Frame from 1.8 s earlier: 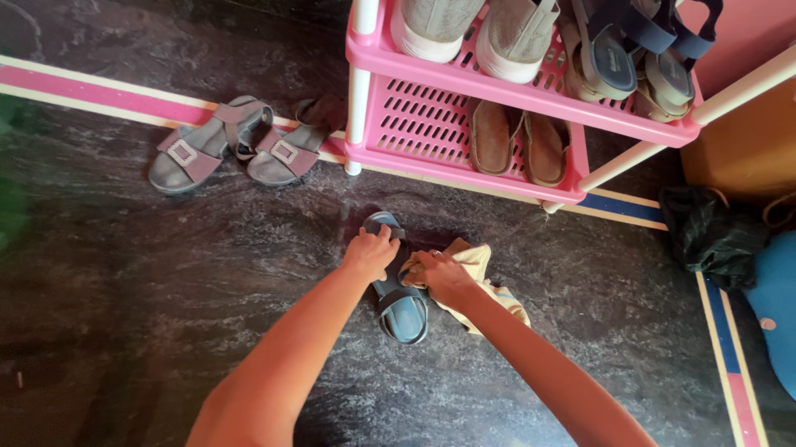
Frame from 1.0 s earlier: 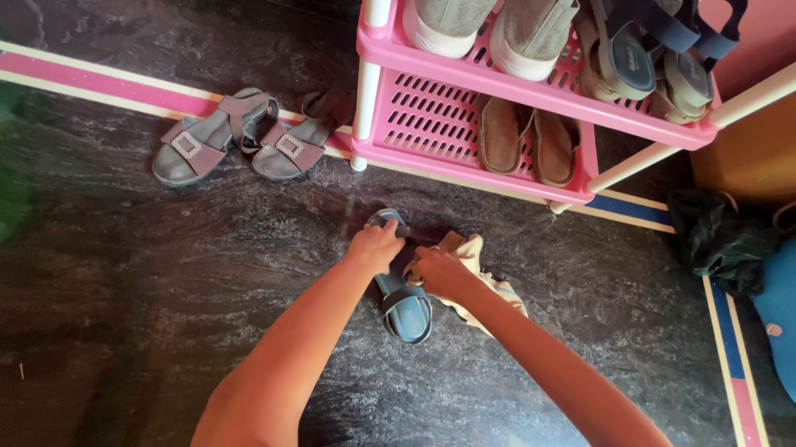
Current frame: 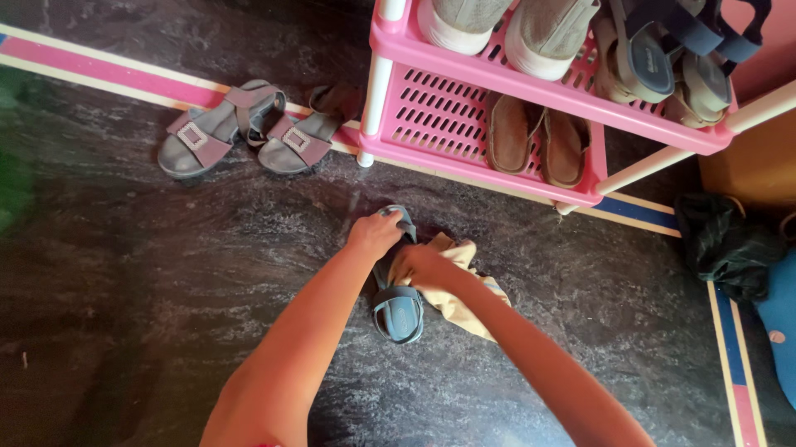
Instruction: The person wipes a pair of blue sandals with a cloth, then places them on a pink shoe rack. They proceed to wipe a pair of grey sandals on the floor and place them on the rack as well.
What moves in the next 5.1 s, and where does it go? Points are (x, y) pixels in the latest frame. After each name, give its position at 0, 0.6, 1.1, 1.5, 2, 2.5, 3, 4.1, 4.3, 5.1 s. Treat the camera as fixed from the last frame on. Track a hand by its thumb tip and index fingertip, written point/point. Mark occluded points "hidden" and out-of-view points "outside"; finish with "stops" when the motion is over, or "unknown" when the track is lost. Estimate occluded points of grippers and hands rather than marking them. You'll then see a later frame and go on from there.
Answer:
blue-grey sandal with ankle strap: (393, 281) (383, 240) (386, 241) (389, 241) (389, 232) (399, 240) (396, 238) (400, 237) (400, 241) (403, 231)
pale yellow cloth: (463, 283) (487, 311) (479, 297) (477, 300) (465, 299) (484, 307) (478, 308) (474, 312) (464, 321) (467, 331)
left hand: (393, 235)/(392, 233) (375, 202)/(360, 217) (368, 249)/(380, 222) (374, 266)/(380, 230) (373, 255)/(371, 243) (388, 265)/(385, 240) (381, 259)/(376, 241) (386, 266)/(379, 244) (386, 265)/(380, 246) (391, 254)/(391, 241)
right hand: (411, 280)/(394, 283) (458, 270)/(437, 259) (411, 309)/(404, 283) (419, 314)/(397, 284) (399, 284)/(391, 252) (430, 291)/(409, 263) (420, 306)/(398, 281) (419, 269)/(414, 251) (413, 268)/(412, 252) (427, 268)/(418, 246)

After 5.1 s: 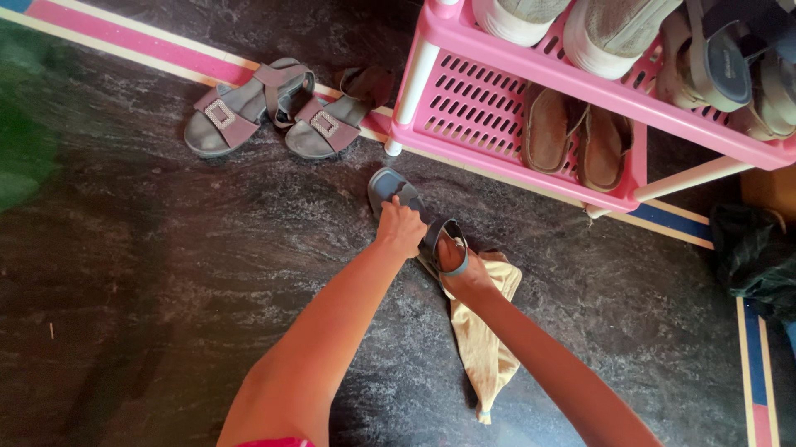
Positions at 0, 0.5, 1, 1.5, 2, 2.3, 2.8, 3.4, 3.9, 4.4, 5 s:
blue-grey sandal with ankle strap: (422, 225) (426, 223) (417, 227) (419, 222) (425, 222) (426, 222) (424, 223) (416, 218) (404, 201) (398, 194) (450, 235)
pale yellow cloth: (483, 333) (503, 347) (494, 349) (478, 339) (481, 339) (484, 341) (492, 349) (501, 345) (499, 300) (481, 314) (487, 299)
left hand: (408, 247)/(409, 234) (410, 244)/(407, 228) (406, 250)/(400, 230) (409, 250)/(408, 230) (412, 249)/(405, 231) (412, 246)/(407, 229) (410, 246)/(405, 229) (399, 216)/(408, 192) (419, 235)/(417, 234) (411, 232)/(403, 231) (447, 228)/(448, 225)
right hand: (445, 264)/(437, 242) (472, 279)/(465, 256) (453, 274)/(453, 252) (433, 259)/(426, 230) (446, 259)/(437, 235) (459, 266)/(444, 235) (476, 274)/(454, 245) (503, 282)/(483, 261) (496, 228)/(470, 196) (440, 251)/(440, 236) (508, 241)/(486, 221)

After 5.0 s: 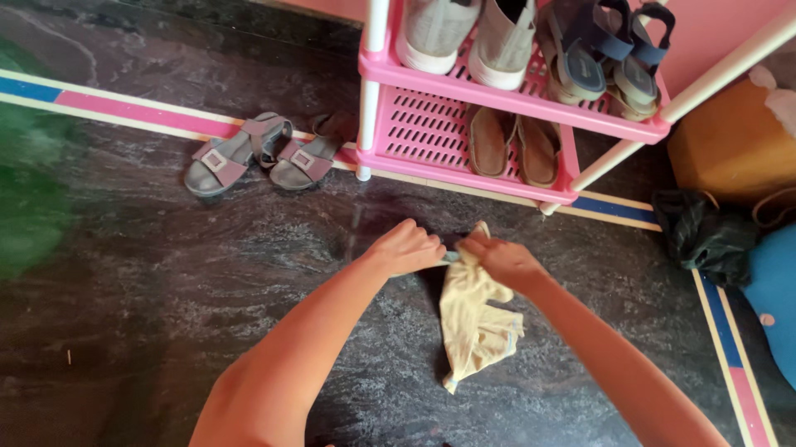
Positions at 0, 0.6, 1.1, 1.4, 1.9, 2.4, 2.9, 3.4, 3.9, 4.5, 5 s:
blue-grey sandal with ankle strap: (429, 260) (417, 247) (427, 242) (427, 247) (418, 243) (400, 232) (428, 237) (471, 151) (457, 166) stops
pale yellow cloth: (473, 317) (477, 308) (473, 308) (472, 311) (466, 314) (437, 324) (455, 294) (554, 165) (491, 186) (474, 231) (494, 195)
left hand: (425, 253)/(426, 251) (405, 241)/(406, 240) (406, 237)/(411, 233) (409, 235)/(416, 228) (426, 217)/(416, 223) (437, 231)/(431, 232) (442, 200)/(447, 214) (477, 81)/(475, 98) (494, 90)/(496, 109) (458, 84)/(470, 123) (468, 100)/(469, 117)
right hand: (484, 260)/(461, 243) (500, 255)/(504, 234) (484, 229)/(486, 219) (453, 242)/(465, 230) (450, 237)/(457, 236) (434, 261)/(443, 257) (494, 210)/(496, 219) (658, 19)/(637, 43) (512, 86)/(513, 94) (504, 186)/(507, 175) (515, 132)/(506, 124)

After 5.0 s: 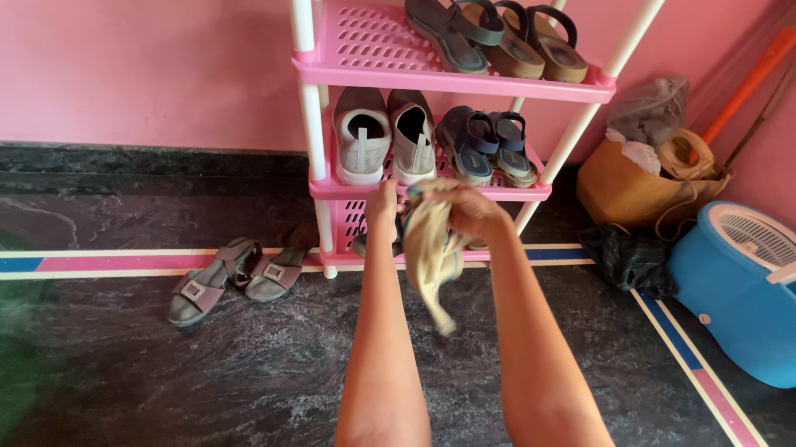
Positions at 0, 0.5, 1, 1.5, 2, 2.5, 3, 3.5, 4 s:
blue-grey sandal with ankle strap: (403, 233) (398, 244) (401, 250) (399, 250) (398, 241) (402, 247) (407, 229) (415, 168) (392, 102)
pale yellow cloth: (430, 251) (436, 286) (431, 297) (426, 281) (422, 280) (442, 258) (453, 266) (436, 236) (465, 281)
left hand: (393, 177)/(400, 189) (405, 184)/(405, 202) (397, 214)/(387, 215) (391, 236)/(369, 221) (400, 247)/(378, 236) (392, 233)/(382, 232) (397, 217)/(389, 217) (396, 158)/(394, 168) (361, 92)/(363, 123)
right hand: (431, 197)/(425, 190) (430, 244)/(454, 233) (446, 225)/(451, 219) (431, 217)/(439, 221) (411, 214)/(419, 217) (446, 174)/(450, 185) (464, 214)/(478, 216) (442, 176)/(437, 166) (420, 205)/(430, 179)

